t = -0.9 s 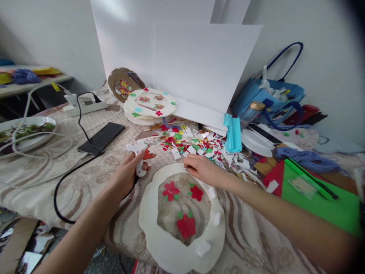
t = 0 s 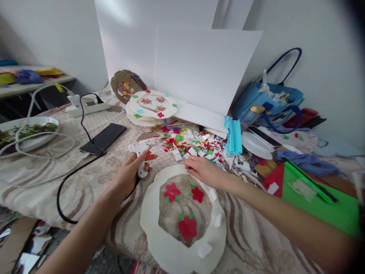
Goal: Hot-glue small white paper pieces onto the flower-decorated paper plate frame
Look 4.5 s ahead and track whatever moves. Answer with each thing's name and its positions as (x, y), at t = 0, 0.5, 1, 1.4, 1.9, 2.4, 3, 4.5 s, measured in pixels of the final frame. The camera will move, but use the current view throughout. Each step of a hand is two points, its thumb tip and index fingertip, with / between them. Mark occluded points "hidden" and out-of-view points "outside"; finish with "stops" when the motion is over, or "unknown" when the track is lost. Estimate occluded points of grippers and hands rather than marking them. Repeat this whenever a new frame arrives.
white hot glue gun: (141, 154) (141, 154) (141, 154) (141, 154) (140, 152) (129, 150) (133, 154) (136, 155)
left hand: (149, 153)/(146, 155) (149, 153)/(147, 154) (149, 153)/(147, 154) (149, 153)/(147, 154) (148, 151)/(144, 154) (137, 156)/(132, 155) (138, 163)/(133, 164) (160, 178)/(165, 174)
right hand: (190, 169)/(189, 174) (189, 168)/(187, 173) (190, 164)/(187, 168) (197, 156)/(190, 157) (209, 162)/(202, 161) (223, 176)/(215, 175) (205, 159)/(198, 160) (211, 171)/(202, 168)

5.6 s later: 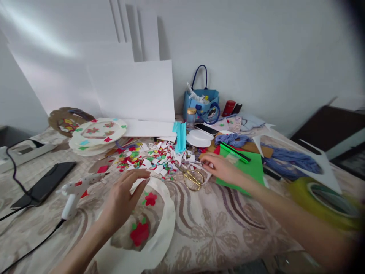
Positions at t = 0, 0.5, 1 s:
white foam board offcut with large cutout: (308, 153) (305, 146) hidden
right hand: (205, 165)/(202, 164) (258, 135)/(265, 133) unknown

